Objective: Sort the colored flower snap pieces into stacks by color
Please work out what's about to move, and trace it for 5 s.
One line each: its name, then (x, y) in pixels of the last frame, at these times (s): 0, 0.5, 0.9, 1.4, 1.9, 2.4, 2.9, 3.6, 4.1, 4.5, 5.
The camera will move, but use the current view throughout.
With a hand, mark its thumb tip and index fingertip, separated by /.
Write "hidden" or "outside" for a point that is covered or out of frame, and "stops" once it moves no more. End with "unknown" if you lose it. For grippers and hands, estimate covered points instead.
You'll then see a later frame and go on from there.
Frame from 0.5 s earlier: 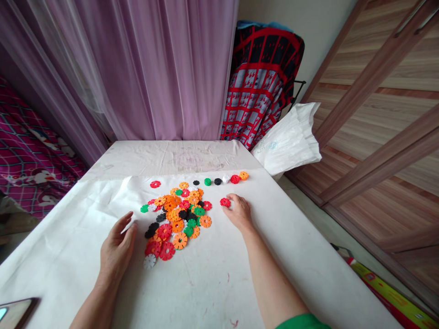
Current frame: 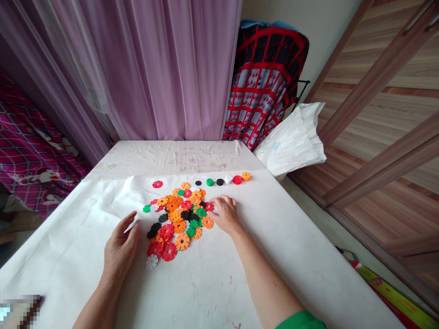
red flower snap piece: (209, 207) (210, 208) (217, 204) (228, 201) stops
orange flower snap piece: (207, 222) (207, 222) (207, 222) (207, 222) (207, 222) (207, 224) (221, 220) hidden hidden (221, 220) hidden
orange flower snap piece: hidden hidden hidden hidden hidden hidden hidden (198, 212) (197, 212) (223, 206) (222, 218)
right hand: (210, 211)/(207, 205) (210, 212)/(209, 204) (217, 208)/(220, 196) (227, 204)/(232, 194) (228, 205)/(231, 194) (209, 229)/(210, 221) (223, 222)/(223, 219) (203, 223)/(197, 223) (195, 215)/(196, 210) (218, 213)/(221, 203) (220, 222)/(220, 213)

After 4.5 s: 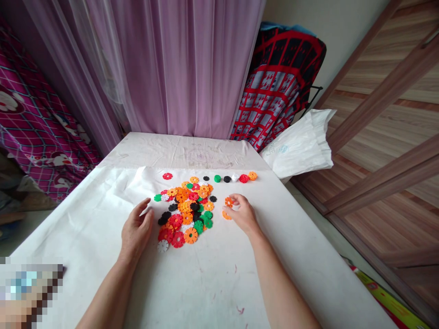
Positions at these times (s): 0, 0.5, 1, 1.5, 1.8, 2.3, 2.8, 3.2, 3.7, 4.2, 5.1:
orange flower snap piece: (230, 202) (228, 212) (227, 213) (227, 214) (227, 214) (228, 215) hidden hidden hidden hidden hidden
orange flower snap piece: (203, 193) (203, 193) (203, 193) (203, 193) (202, 192) (233, 204) (227, 213) stops
orange flower snap piece: hidden hidden hidden hidden hidden hidden (204, 190) (204, 190) (204, 190) (202, 189) (228, 202)
right hand: (224, 208)/(227, 199) (225, 217)/(226, 209) (225, 218)/(226, 209) (214, 201)/(214, 197) (197, 199)/(199, 190) (227, 208)/(232, 194) (225, 217)/(226, 201) (225, 217)/(226, 201) (223, 215)/(226, 200) (204, 195)/(196, 189) (227, 208)/(225, 200)

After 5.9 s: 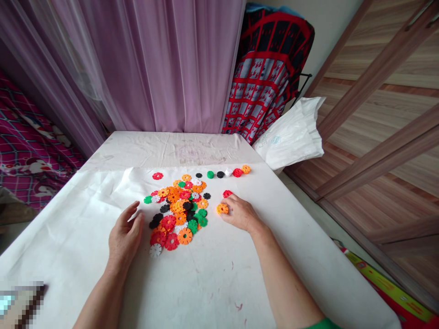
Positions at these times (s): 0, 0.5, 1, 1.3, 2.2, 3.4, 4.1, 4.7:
orange flower snap piece: hidden hidden hidden hidden (192, 208) (223, 208) stops
right hand: (224, 214)/(220, 205) (225, 213)/(220, 206) (225, 210)/(221, 204) (216, 206)/(210, 206) (191, 213)/(192, 207) (222, 212)/(220, 199) (205, 207)/(199, 207) (188, 208)/(186, 200)

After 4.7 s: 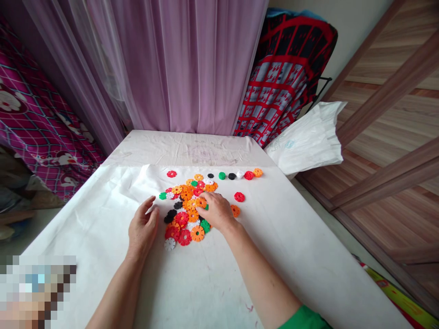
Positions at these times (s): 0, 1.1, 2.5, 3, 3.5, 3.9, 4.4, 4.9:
orange flower snap piece: (201, 202) (234, 210) (232, 211) hidden hidden hidden hidden hidden
orange flower snap piece: hidden (193, 215) (193, 215) (193, 215) (193, 215) (194, 216) (231, 205) (236, 207)
right hand: (200, 207)/(199, 198) (235, 213)/(233, 201) (239, 211)/(240, 197) (236, 214)/(233, 199) (231, 208)/(225, 204) (191, 221)/(191, 211) (229, 211)/(231, 195) (237, 213)/(237, 197)

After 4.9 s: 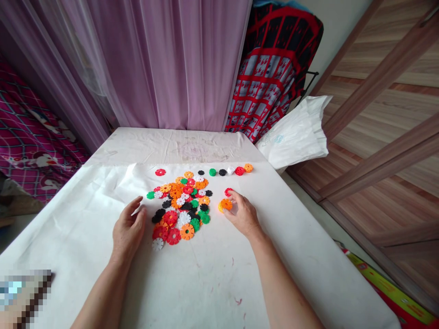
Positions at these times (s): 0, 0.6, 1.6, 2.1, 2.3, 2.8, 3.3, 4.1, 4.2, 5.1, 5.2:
orange flower snap piece: (187, 231) (187, 231) (227, 203) (223, 206) (223, 206) (223, 206) (223, 206) (223, 206) (223, 206) hidden hidden
orange flower snap piece: hidden hidden hidden hidden hidden hidden (191, 219) (226, 204) (231, 202) hidden hidden
pile of multicolored flower pieces: (181, 208) (181, 208) (181, 208) (181, 206) (184, 203) (182, 198) (180, 198) stops
left hand: (144, 208)/(142, 199) (143, 208)/(142, 198) (144, 209)/(142, 199) (173, 228)/(165, 207) (188, 230)/(182, 207) (170, 211)/(172, 199) (179, 225)/(178, 211) (151, 212)/(152, 200) (145, 208)/(146, 197) stops
right hand: (227, 209)/(226, 193) (195, 228)/(191, 226) (227, 208)/(229, 199) (229, 204)/(225, 203) (225, 206)/(219, 206) (204, 221)/(197, 222) (211, 224)/(202, 221) (227, 211)/(232, 199) (232, 207)/(238, 194) (221, 209)/(226, 191) (222, 209)/(226, 191)

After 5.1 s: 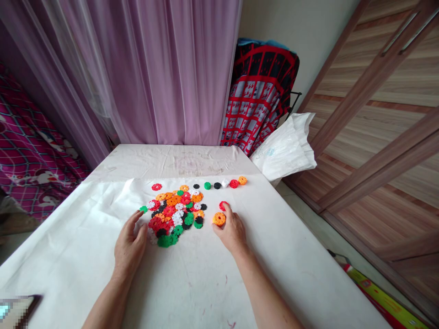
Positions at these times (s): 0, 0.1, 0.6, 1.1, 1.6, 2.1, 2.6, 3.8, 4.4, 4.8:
stack of orange flower pieces: (219, 218) (219, 219) (244, 206) (248, 187) stops
pile of multicolored flower pieces: (174, 214) (174, 214) (174, 214) (174, 214) (174, 214) (174, 214) (173, 216) (177, 225) stops
left hand: (143, 223)/(142, 212) (143, 223)/(142, 212) (144, 223)/(142, 213) (145, 222)/(140, 215) (145, 224)/(142, 216) (148, 224)/(149, 214) (158, 203)/(150, 195) (143, 224)/(145, 217) (130, 224)/(131, 215) (120, 227)/(123, 219)
right hand: (216, 223)/(220, 204) (217, 223)/(220, 205) (242, 209)/(248, 195) (244, 191)/(251, 179) (245, 189)/(255, 179) (217, 211)/(211, 205) (178, 214)/(179, 202) (202, 219)/(198, 215) (194, 230)/(192, 222) (190, 236)/(190, 227)

